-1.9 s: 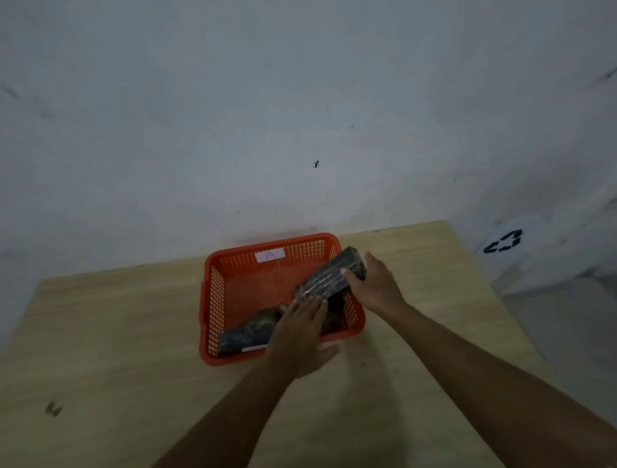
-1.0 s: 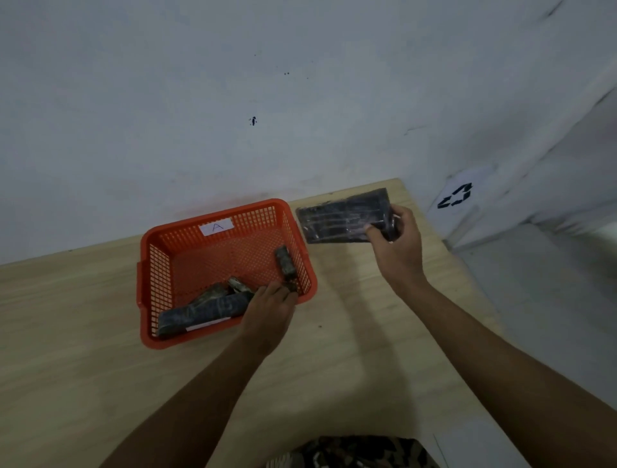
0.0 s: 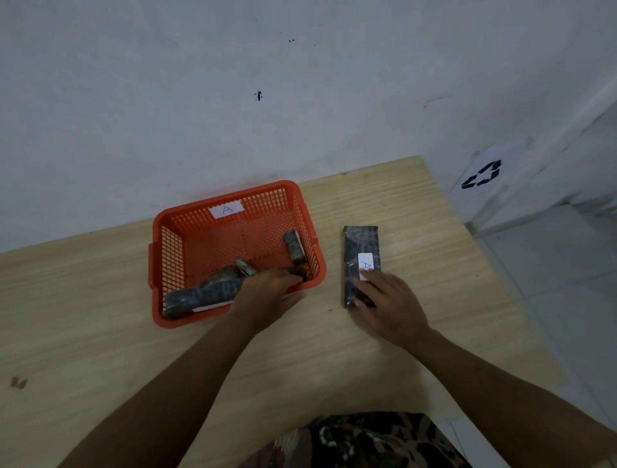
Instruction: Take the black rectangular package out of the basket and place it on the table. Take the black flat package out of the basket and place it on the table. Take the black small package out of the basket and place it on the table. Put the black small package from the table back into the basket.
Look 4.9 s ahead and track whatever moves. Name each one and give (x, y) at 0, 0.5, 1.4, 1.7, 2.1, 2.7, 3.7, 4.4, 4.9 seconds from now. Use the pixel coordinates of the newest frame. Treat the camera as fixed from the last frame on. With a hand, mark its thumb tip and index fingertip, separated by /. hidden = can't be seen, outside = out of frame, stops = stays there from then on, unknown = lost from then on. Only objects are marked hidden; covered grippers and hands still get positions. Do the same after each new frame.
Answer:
wide flat black package: (202, 298) (205, 297) (192, 296) (235, 369) (251, 361) stops
small black package with small label: (297, 273) (297, 273) (297, 273) (297, 273) (297, 273) (285, 273) (304, 316) (293, 322) (293, 322)
small camouflage-patterned package: (246, 267) (246, 267) (246, 267) (246, 267) (246, 267) (246, 267) (246, 267) (239, 268) (231, 250)
left hand: (301, 291)/(300, 273) (165, 261)/(159, 253) (169, 280)/(170, 287) (163, 276)/(164, 283) (163, 276)/(164, 282) (164, 276)/(167, 283) (165, 275)/(165, 284) (163, 261)/(169, 275) (154, 248)/(170, 267)
right hand: (360, 301)/(360, 280) (229, 305)/(224, 271) (200, 291)/(206, 261) (228, 347)/(235, 326) (246, 326)/(254, 317) (268, 283)/(271, 276) (310, 320)/(306, 315) (227, 271)/(231, 252) (220, 231)/(222, 228)

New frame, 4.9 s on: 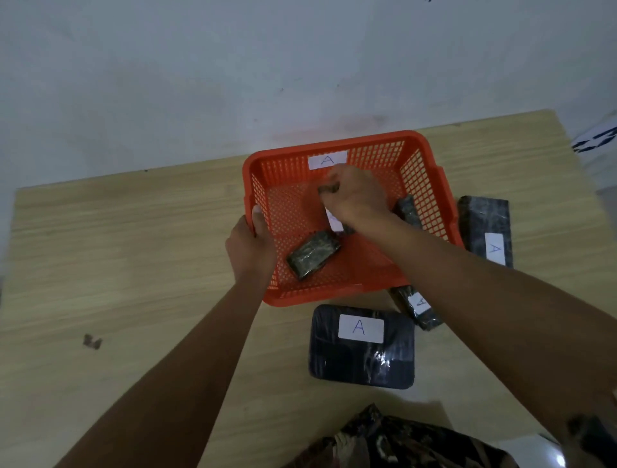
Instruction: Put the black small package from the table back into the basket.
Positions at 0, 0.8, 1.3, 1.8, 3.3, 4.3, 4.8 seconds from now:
small camouflage-patterned package: (335, 214) (289, 196) stops
small camouflage-patterned package: (313, 254) (313, 254) (313, 254) (308, 252) (298, 229) (295, 220) (295, 219)
small black package with wide label: (408, 211) (408, 211) (408, 211) (408, 211) (408, 211) (408, 211) (382, 203)
right hand: (326, 190)/(325, 185) (293, 210)/(304, 175) (297, 213)/(302, 190) (309, 264)/(289, 237) (290, 231)/(282, 201) (309, 233)/(306, 201) (386, 213)/(398, 204)

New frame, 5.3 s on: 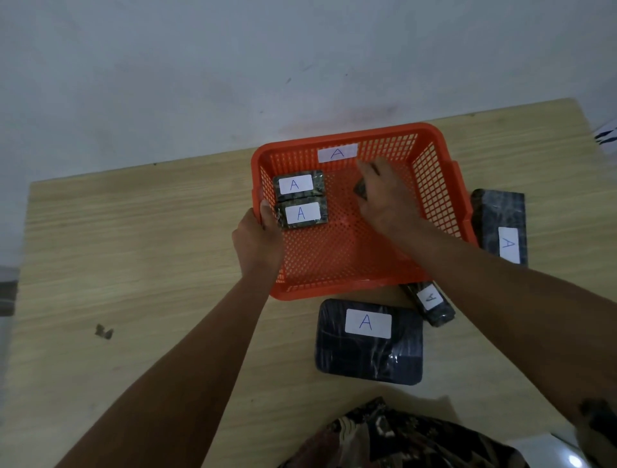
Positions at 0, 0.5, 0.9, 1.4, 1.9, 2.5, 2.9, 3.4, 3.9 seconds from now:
small black package with small label: (430, 300) (430, 300) (430, 300) (430, 300) (430, 300) (430, 300) (430, 300) (430, 294) (422, 311)
small black package with wide label: (365, 188) (364, 208) (366, 226) (367, 189) (347, 187) (346, 175) stops
left hand: (261, 199)/(272, 222) (260, 199)/(271, 223) (261, 198)/(270, 219) (261, 198)/(271, 220) (261, 200)/(271, 223) (261, 201)/(272, 224) (260, 200)/(266, 218) stops
right hand: (361, 199)/(358, 166) (355, 221)/(363, 209) (360, 233)/(362, 224) (349, 203)/(375, 184) (352, 173)/(353, 176) (356, 170)/(361, 175) (383, 210)/(380, 213) (424, 303)/(436, 293) (407, 309)/(428, 285)

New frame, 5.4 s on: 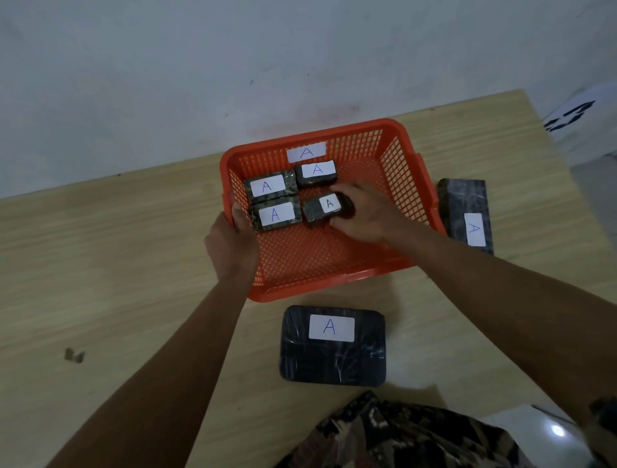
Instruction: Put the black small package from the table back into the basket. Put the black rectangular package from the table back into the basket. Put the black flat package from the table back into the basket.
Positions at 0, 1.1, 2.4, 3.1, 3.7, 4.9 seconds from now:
long black rectangular package: (469, 221) (463, 226) (393, 194) (371, 195) (373, 203) (380, 206)
wide flat black package: (334, 345) (334, 345) (334, 345) (334, 345) (334, 345) (362, 355)
small black package with small label: (326, 206) (325, 193) stops
left hand: (232, 203)/(243, 226) (407, 262)/(375, 239) (348, 275)/(342, 273) (352, 275)/(342, 275) (349, 275)/(340, 275) (341, 340)/(309, 338)
right hand: (331, 219)/(331, 186) (471, 235)/(483, 222) (422, 213)/(439, 201) (363, 240)/(403, 193) (383, 233)/(386, 205) (428, 220)/(421, 223)

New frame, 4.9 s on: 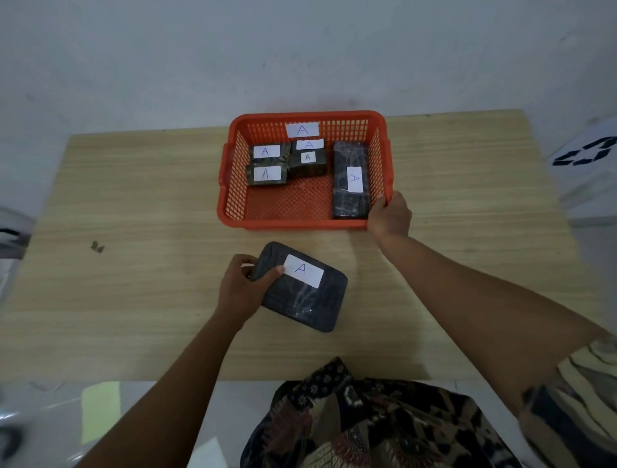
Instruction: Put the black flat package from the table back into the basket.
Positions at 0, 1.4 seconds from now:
wide flat black package: (299, 286) (287, 199)
left hand: (283, 268)/(261, 264) (269, 193)/(252, 184)

